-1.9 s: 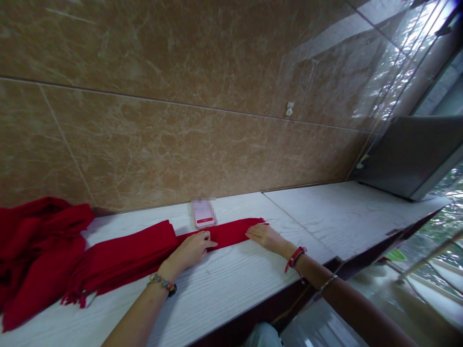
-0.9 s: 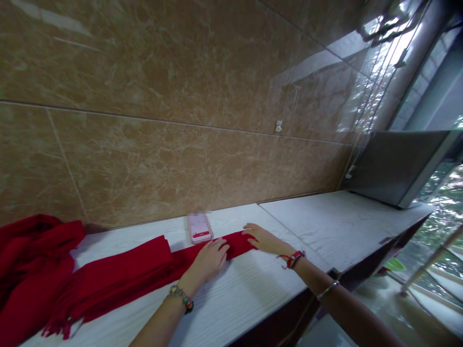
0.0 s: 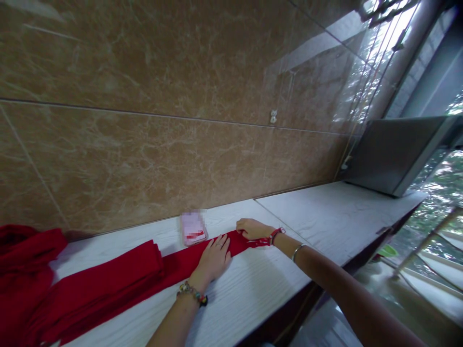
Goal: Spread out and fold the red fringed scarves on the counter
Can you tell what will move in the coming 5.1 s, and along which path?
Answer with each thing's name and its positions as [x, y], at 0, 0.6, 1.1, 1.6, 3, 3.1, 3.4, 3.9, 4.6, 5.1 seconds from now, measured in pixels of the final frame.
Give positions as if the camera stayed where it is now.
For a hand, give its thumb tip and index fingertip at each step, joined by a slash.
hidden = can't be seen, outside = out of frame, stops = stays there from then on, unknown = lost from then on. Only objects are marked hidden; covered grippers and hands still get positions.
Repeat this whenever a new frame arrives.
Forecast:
red fringed scarf: [159, 270] [157, 272] [155, 273] [156, 272] [155, 273] [155, 272] [155, 273] [154, 273] [145, 282] [165, 276]
right hand: [245, 232]/[241, 235] [249, 230]/[247, 233] [244, 230]/[242, 233] [259, 240]/[255, 244] [253, 242]/[249, 245] [258, 243]/[255, 247] [263, 237]/[259, 240] [252, 235]/[246, 225] [225, 238]/[221, 231] [59, 331]/[68, 309]

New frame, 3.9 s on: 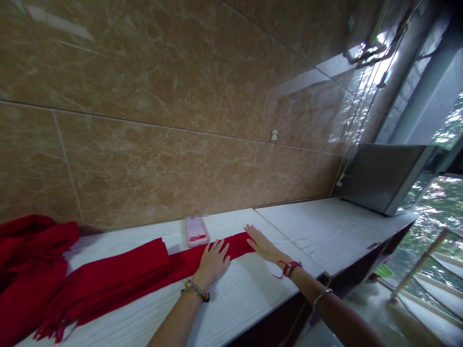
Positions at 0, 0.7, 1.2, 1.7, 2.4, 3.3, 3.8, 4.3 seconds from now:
red fringed scarf: [163, 267] [158, 273] [173, 270] [170, 272] [163, 274] [170, 262] [182, 259] [184, 260]
left hand: [230, 256]/[229, 245] [201, 260]/[203, 243] [65, 286]/[70, 282] unknown
right hand: [252, 241]/[247, 231] [227, 241]/[223, 235] [87, 306]/[93, 289] [69, 313]/[81, 298] [89, 278]/[89, 271] [225, 219]/[224, 220] [248, 230]/[250, 231] [252, 237]/[251, 233]

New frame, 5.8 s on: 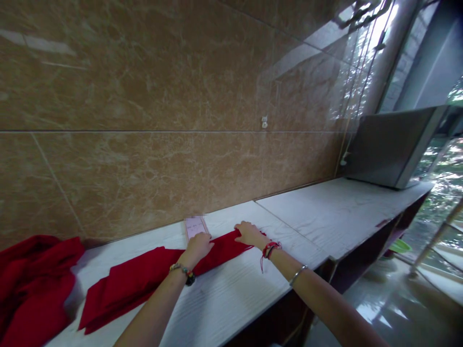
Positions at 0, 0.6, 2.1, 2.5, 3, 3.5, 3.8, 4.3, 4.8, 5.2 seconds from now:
left hand: [213, 243]/[212, 242] [219, 242]/[219, 238] [229, 258]/[229, 243] stops
right hand: [238, 239]/[236, 230] [237, 234]/[236, 234] [256, 232]/[251, 235] [246, 233]/[244, 237] [242, 232]/[236, 236] [241, 231]/[235, 233] [258, 224]/[255, 228] [263, 233]/[260, 238] [261, 229]/[260, 234] [238, 247]/[232, 248]

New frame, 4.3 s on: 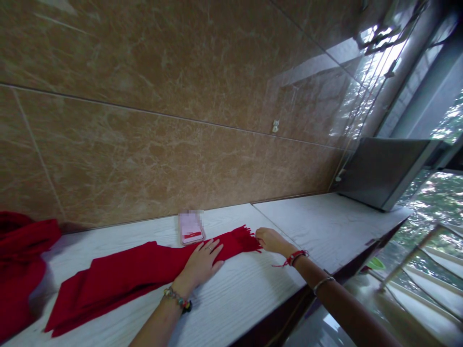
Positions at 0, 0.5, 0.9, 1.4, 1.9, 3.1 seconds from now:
left hand: [222, 261]/[223, 246] [222, 262]/[223, 246] [213, 261]/[216, 252] [204, 256]/[208, 255] [207, 259]/[208, 261] [206, 264]/[211, 264]
right hand: [260, 239]/[257, 243] [258, 234]/[256, 239] [234, 250]/[228, 251] [233, 253]/[228, 251] [236, 251]/[231, 252] [235, 255]/[226, 251]

